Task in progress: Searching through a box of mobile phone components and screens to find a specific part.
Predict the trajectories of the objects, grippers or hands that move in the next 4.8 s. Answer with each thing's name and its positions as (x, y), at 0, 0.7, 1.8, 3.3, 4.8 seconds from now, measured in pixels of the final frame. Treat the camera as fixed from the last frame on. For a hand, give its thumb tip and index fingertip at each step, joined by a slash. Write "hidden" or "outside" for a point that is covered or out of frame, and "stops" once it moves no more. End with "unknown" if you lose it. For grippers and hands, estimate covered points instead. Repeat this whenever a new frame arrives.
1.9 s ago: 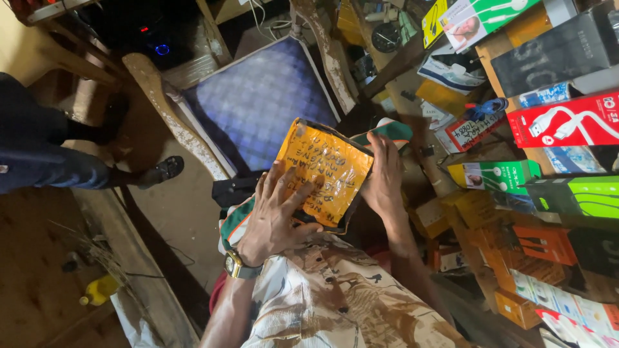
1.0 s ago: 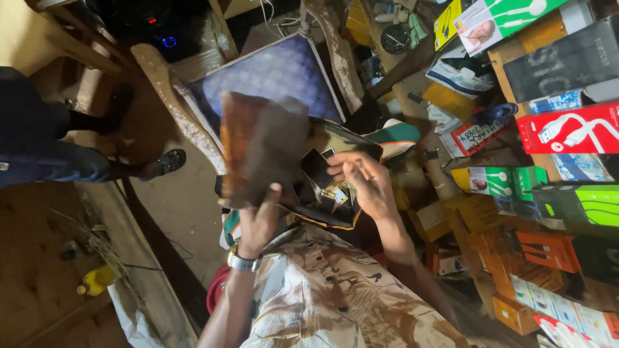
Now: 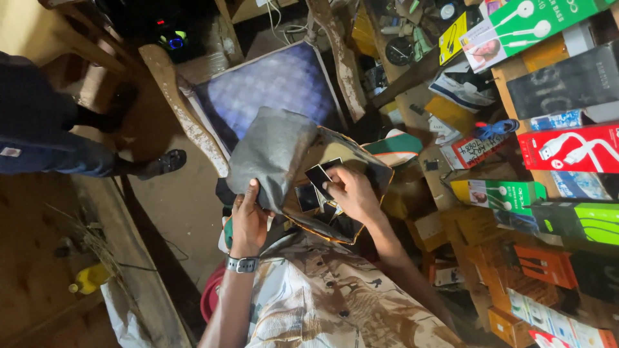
orange taped cardboard box: (324, 184) (321, 181) (325, 202) (324, 205) (324, 185)
small replacement phone screen: (323, 179) (333, 162) (327, 155) (328, 163) (331, 179)
left hand: (253, 185)/(250, 202) (250, 179)/(259, 194) (288, 198)/(270, 172) (288, 201)/(272, 173) (294, 182)/(269, 160)
right hand: (324, 187)/(327, 176) (340, 166)/(342, 163) (333, 159)/(339, 154) (332, 166)/(338, 161) (345, 172)/(343, 162)

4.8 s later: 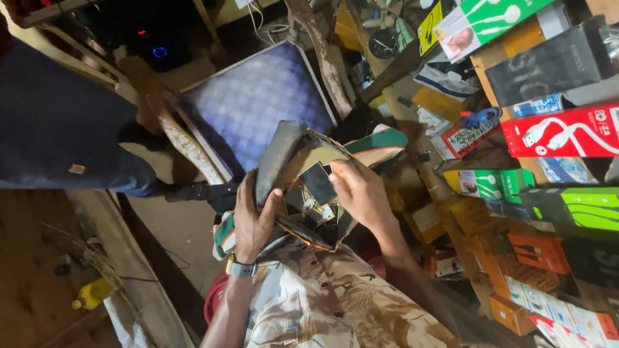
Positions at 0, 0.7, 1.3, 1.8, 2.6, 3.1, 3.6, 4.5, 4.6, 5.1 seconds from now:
orange taped cardboard box: (309, 190) (318, 189) (327, 188) (329, 188) (394, 229) (400, 229) (408, 199) hidden hidden hidden
left hand: (279, 190)/(253, 169) (255, 179)/(241, 174) (274, 229)/(300, 198) (291, 201)/(281, 168) (375, 206)/(370, 178) (369, 208)/(366, 200) (356, 215)/(354, 210) (346, 220)/(345, 214) (349, 218)/(348, 213) (351, 218)/(346, 209)
right hand: (330, 175)/(327, 165) (365, 173)/(369, 162) (375, 174)/(372, 170) (387, 177)/(383, 167) (418, 250)/(415, 244) (399, 264)/(407, 267) (381, 210)/(382, 201) (400, 183)/(403, 186) (386, 200)/(393, 204) (359, 205)/(356, 208)

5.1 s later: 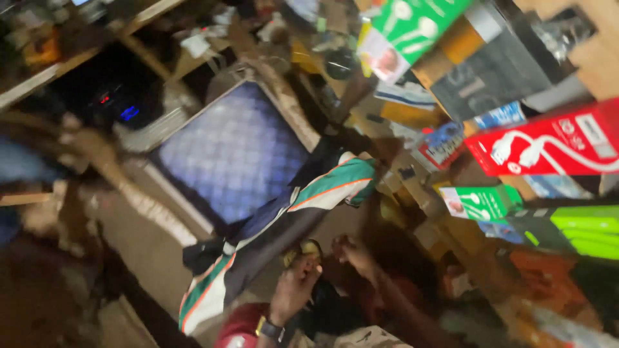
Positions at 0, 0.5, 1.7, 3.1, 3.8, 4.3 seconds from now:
left hand: (319, 270)/(315, 259) (267, 322)/(266, 308) outside outside outside outside
right hand: (338, 242)/(336, 246) (304, 231)/(307, 239) outside outside outside outside

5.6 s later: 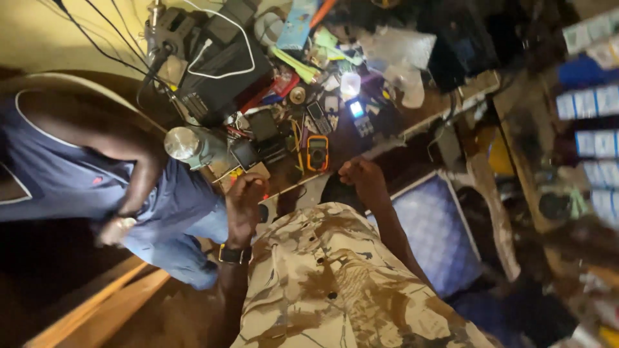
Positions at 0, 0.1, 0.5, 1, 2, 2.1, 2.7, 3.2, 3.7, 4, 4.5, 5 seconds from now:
gold and black keypad phone: (249, 159) (249, 159) (249, 159) (252, 168) (318, 185) (330, 186) (359, 212) stops
left hand: (260, 179)/(264, 178) (265, 172)/(268, 171) (339, 154)/(335, 149) (272, 168)/(263, 174) (327, 188)/(327, 192) (339, 191)/(337, 193) (365, 231)/(360, 223) (372, 227)/(367, 221) (370, 231)/(361, 224) stops
right hand: (348, 165)/(347, 169) (359, 154)/(357, 157) (424, 100)/(422, 106) (377, 140)/(377, 148) (383, 198)/(375, 191) (375, 200)/(368, 188) (376, 228)/(370, 223) (379, 225)/(374, 218) (374, 223)/(369, 214) (374, 222)/(370, 211) (374, 223)/(370, 212) (375, 227)/(371, 218)

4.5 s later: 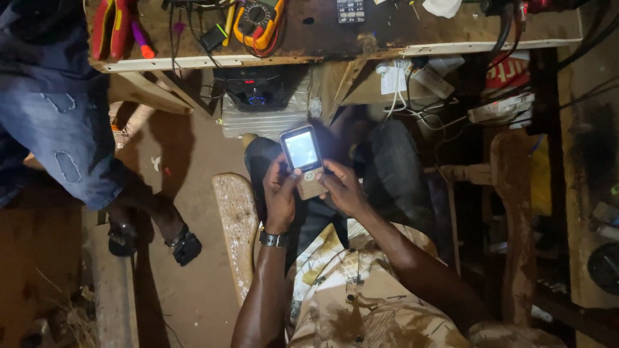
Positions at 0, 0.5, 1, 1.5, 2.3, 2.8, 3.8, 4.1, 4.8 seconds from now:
left hand: (301, 170)/(291, 151) (300, 168)/(292, 147) (290, 164)/(289, 146) (289, 165)/(287, 146) (299, 165)/(289, 141) (300, 167)/(291, 143) (300, 167)/(292, 143) (299, 167)/(291, 143) (295, 168)/(289, 144)

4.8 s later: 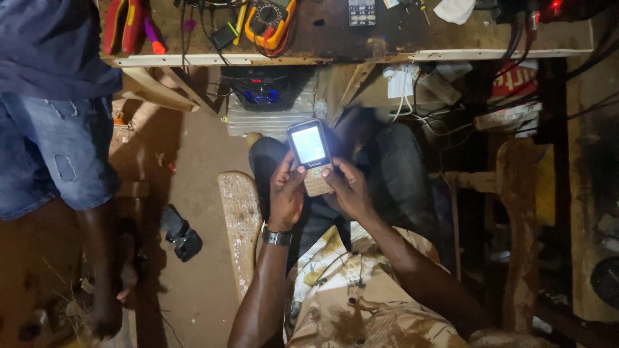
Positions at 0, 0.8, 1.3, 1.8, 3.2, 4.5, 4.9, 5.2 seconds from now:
gold and black keypad phone: (312, 158) (301, 155) (292, 158) (293, 159) stops
left hand: (302, 167)/(296, 143) (318, 163)/(293, 140) (302, 164)/(287, 141) (309, 167)/(290, 140) (312, 168)/(290, 142) (322, 174)/(290, 144) stops
right hand: (318, 174)/(318, 166) (315, 178)/(312, 164) (321, 192)/(307, 168) (319, 194)/(309, 169) (323, 188)/(312, 168) (319, 188)/(308, 165) (322, 187)/(310, 168) (324, 186)/(310, 165)

